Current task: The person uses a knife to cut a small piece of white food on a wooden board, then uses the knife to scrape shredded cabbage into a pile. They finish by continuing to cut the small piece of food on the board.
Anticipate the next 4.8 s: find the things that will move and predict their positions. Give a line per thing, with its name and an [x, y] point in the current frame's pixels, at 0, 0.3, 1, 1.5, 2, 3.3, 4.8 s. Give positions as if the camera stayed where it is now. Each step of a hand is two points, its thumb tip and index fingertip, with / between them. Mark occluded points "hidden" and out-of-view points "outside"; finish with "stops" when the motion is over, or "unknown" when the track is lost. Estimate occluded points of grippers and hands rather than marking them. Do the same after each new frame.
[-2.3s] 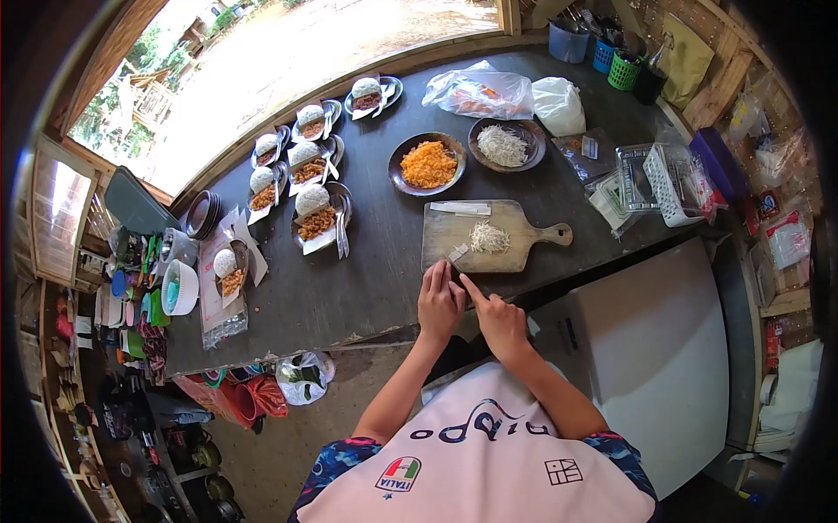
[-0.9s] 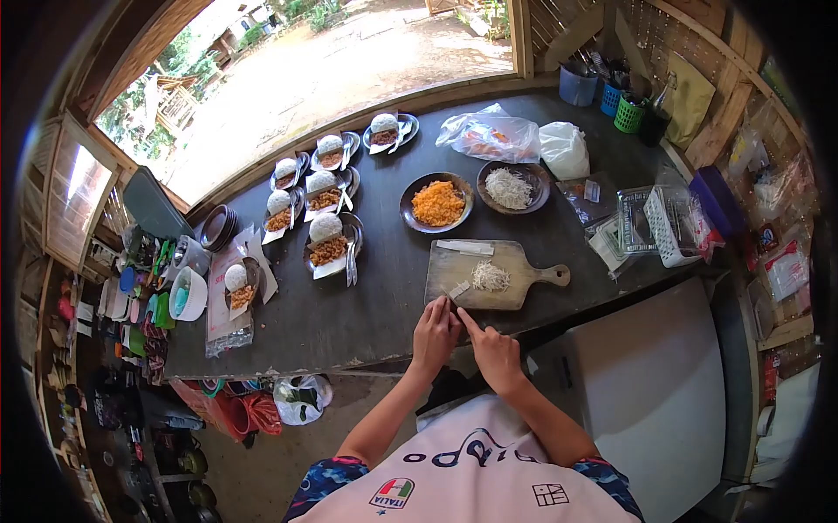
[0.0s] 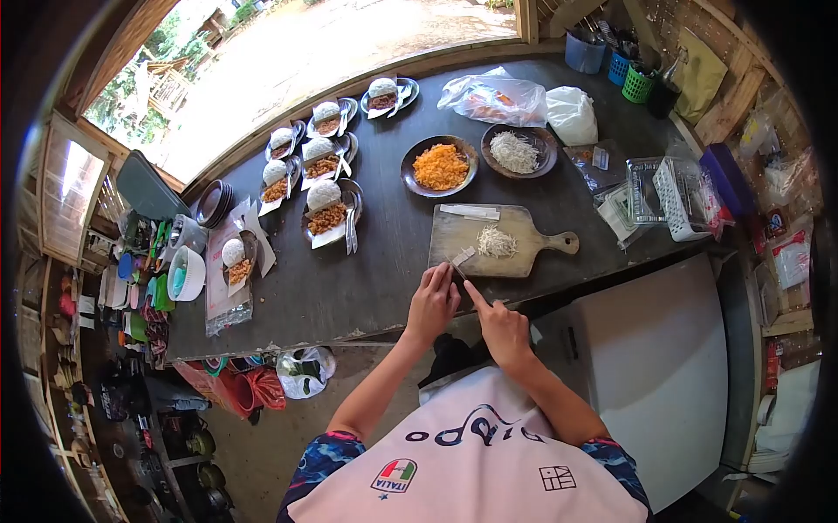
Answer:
small kitchen knife: [461, 275] [459, 274] [457, 273] [459, 276] [454, 272] [452, 271] [481, 267]
left hand: [454, 288]/[449, 268] [454, 287]/[449, 268] [454, 290]/[448, 269] [454, 290]/[447, 270] [452, 292]/[446, 270] [450, 287]/[448, 269] [465, 264]/[469, 254]
right hand: [489, 312]/[467, 280] [476, 305]/[464, 278] [480, 307]/[462, 277] [486, 311]/[465, 280] [479, 304]/[459, 276] [480, 305]/[460, 276] [487, 295]/[484, 270]

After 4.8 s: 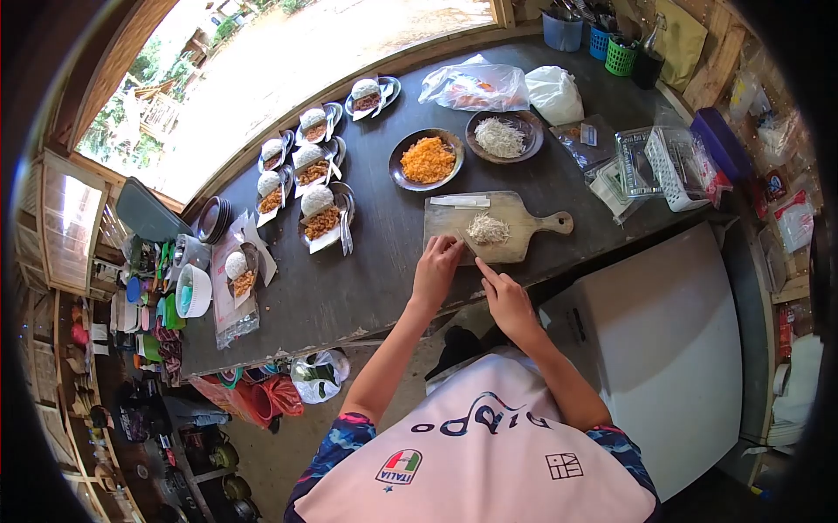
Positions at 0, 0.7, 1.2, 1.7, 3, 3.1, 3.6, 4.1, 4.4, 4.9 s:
left hand: [458, 254]/[462, 244] [468, 268]/[460, 245] stops

